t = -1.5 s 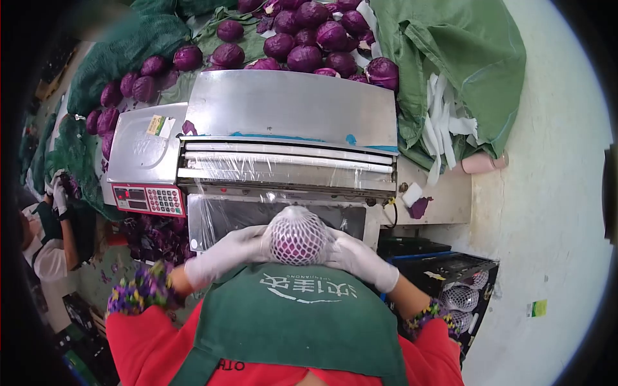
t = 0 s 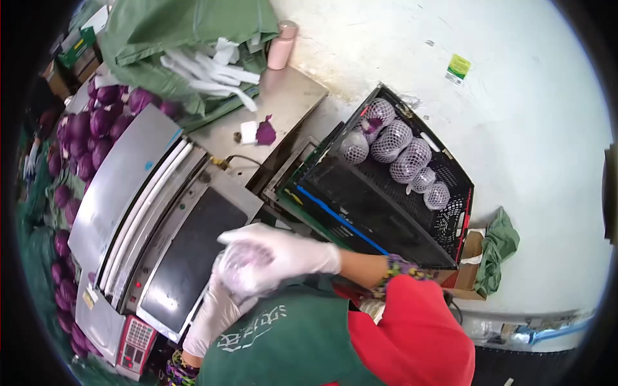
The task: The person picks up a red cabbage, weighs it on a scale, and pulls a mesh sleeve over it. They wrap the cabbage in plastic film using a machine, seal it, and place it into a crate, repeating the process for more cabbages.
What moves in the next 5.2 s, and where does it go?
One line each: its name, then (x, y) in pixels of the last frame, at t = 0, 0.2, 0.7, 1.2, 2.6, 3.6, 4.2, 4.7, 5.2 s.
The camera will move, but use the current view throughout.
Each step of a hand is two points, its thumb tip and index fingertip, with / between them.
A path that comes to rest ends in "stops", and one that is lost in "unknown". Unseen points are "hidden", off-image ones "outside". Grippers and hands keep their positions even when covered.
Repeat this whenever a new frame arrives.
red cabbage in mesh sleeve: (246, 267) (366, 169) hidden hidden hidden hidden hidden hidden hidden
red cabbage: (78, 335) (78, 335) (78, 335) hidden (83, 350) (91, 321) (131, 324) (107, 198) (111, 192)
white foam mesh sleeve: hidden hidden hidden hidden (164, 248) (92, 309) (149, 314) (112, 196) (112, 191)
left hand: (200, 286)/(227, 261) (216, 262)/(232, 244) (101, 326)/(99, 317) unknown
right hand: (259, 280)/(230, 235) (376, 156)/(359, 147) (343, 141)/(342, 136) unknown

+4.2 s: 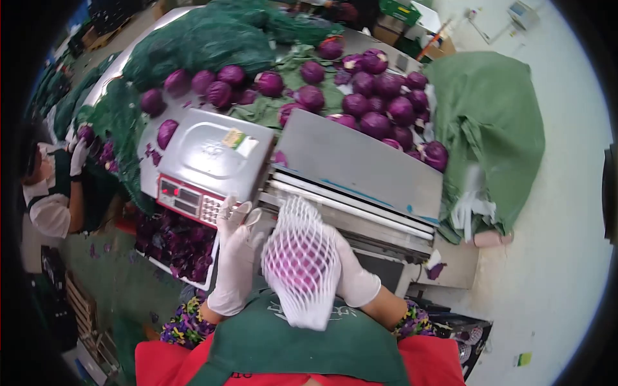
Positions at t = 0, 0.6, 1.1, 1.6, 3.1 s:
red cabbage: (299, 262) (385, 182) (386, 180) (394, 174) (346, 320)
white foam mesh sleeve: (300, 265) (383, 182) (387, 181) (393, 174) (345, 319)
clear plastic film: hidden hidden (364, 221) (388, 191) hidden
left hand: (243, 223)/(243, 201) (377, 178)/(372, 156) (311, 202)/(324, 197) (384, 188)/(389, 147) (351, 310)/(354, 314)
right hand: (318, 224)/(292, 224) (410, 170)/(411, 161) (413, 237)/(412, 235) (408, 191)/(409, 168) (362, 304)/(361, 305)

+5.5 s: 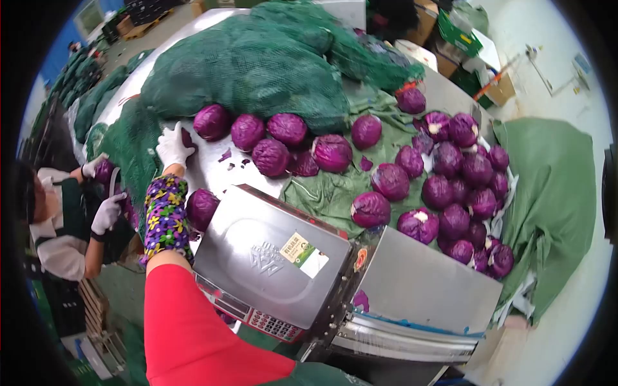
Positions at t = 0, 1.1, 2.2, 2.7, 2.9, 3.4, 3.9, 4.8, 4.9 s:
red cabbage: (180, 142) (275, 268) (275, 268) (282, 260) (272, 312) (389, 365) (461, 322) (465, 331) (465, 331)
red cabbage: (202, 209) (202, 209) (202, 209) (202, 209) (202, 209) (202, 209) (193, 201) (261, 280) (261, 280)
white foam mesh sleeve: hidden hidden outside (273, 257) (271, 315) (384, 378) (464, 329) stops
left hand: (190, 152)/(179, 123) (333, 366)/(337, 358) outside/(340, 376) (246, 262)/(256, 250) (227, 300)/(255, 285) (298, 355)/(288, 299) (191, 185)/(195, 179) (256, 331)/(248, 325) (269, 346)/(265, 342)
right hand: (496, 382)/(499, 382) (510, 342)/(511, 333) (365, 343)/(359, 349) (292, 230)/(287, 234) (303, 288)/(292, 282) (410, 353)/(391, 346) (488, 308)/(483, 295) (503, 289)/(513, 277) (500, 295)/(508, 283)

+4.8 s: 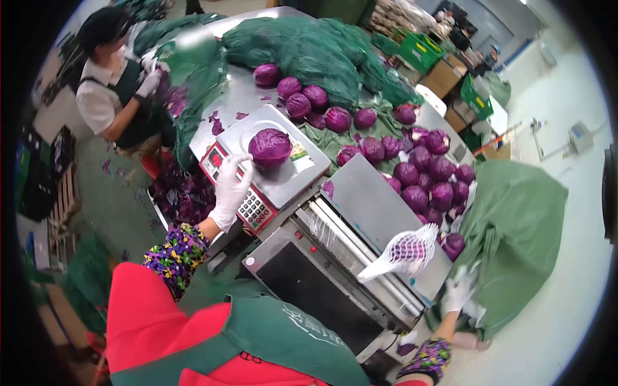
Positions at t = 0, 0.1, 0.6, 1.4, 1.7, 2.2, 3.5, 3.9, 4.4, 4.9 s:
red cabbage: (408, 253) (408, 253) (408, 253) (408, 253) (408, 253) (408, 253) (461, 293) (419, 318) stops
red cabbage: (269, 148) (269, 148) (269, 148) (269, 148) (269, 148) (273, 151) (321, 282) (401, 233) (429, 247) (440, 268)
white foam mesh sleeve: (406, 254) (406, 254) (406, 254) (406, 254) (406, 254) (406, 254) (463, 296) (418, 317) (424, 315) (424, 315)
white foam mesh sleeve: hidden (455, 306) (289, 281) (205, 213) (229, 192) (266, 136) (326, 285) (405, 238) (428, 245) (433, 265)
left hand: (251, 169)/(249, 159) (250, 189)/(250, 182) (327, 247)/(333, 237) (269, 169)/(270, 163) (268, 217)/(272, 225) (255, 128)/(263, 128) (304, 218)/(325, 231) (396, 181)/(401, 191) (396, 174)/(399, 168) (376, 230)/(394, 213)
right hand: (454, 281)/(466, 275) (450, 275)/(458, 267) (323, 256)/(315, 258) (254, 176)/(271, 163) (283, 166)/(280, 165) (293, 144)/(286, 150) (475, 292)/(472, 281) (427, 308)/(437, 309) (428, 246)/(422, 234) (431, 285)/(442, 271)

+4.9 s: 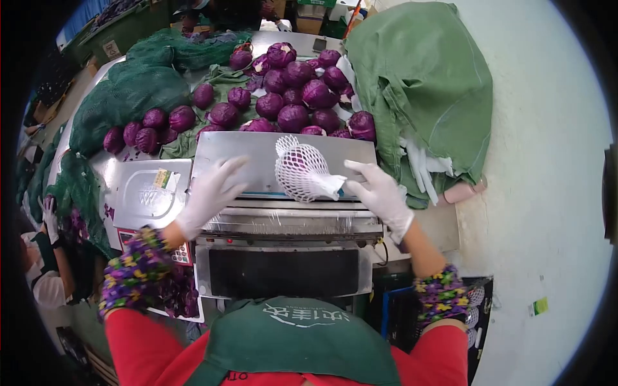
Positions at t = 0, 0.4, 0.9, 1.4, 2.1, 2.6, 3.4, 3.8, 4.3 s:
red cabbage: (302, 172) (302, 172) (311, 166) (295, 265) (293, 282) (316, 307) (285, 351) (394, 361) (423, 340)
white foam mesh sleeve: (304, 172) (304, 172) (310, 168) (300, 262) (296, 278) (315, 307) (280, 347) (385, 355) (420, 339)
clear plastic film: hidden (293, 223) (301, 183) (279, 261) (266, 268) hidden hidden hidden hidden
left hand: (244, 187)/(246, 158) (238, 217)/(252, 212) (296, 187)/(300, 129) (294, 246)/(314, 236) (231, 273)/(237, 281) (299, 307)/(302, 307) (303, 337)/(308, 303) (407, 346)/(405, 324) (379, 314)/(376, 310)
right hand: (349, 186)/(351, 163) (349, 221)/(344, 217) (351, 170)/(341, 141) (308, 261)/(305, 247) (343, 284)/(339, 280) (329, 297)/(318, 299) (289, 332)/(286, 330) (385, 362)/(405, 337) (412, 348)/(430, 335)

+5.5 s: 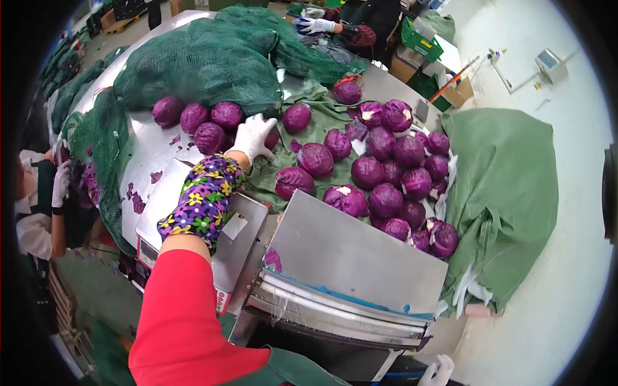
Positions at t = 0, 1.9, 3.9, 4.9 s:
red cabbage: (267, 136) outside (148, 319) (374, 337)
white foam mesh sleeve: hidden hidden (171, 303) (367, 348)
left hand: (268, 155)/(275, 121) outside (157, 271)/(173, 271) (379, 342)/(389, 319)
right hand: (434, 365)/(441, 357) (399, 382)/(395, 377) (190, 286)/(185, 285) (456, 323)/(467, 316)

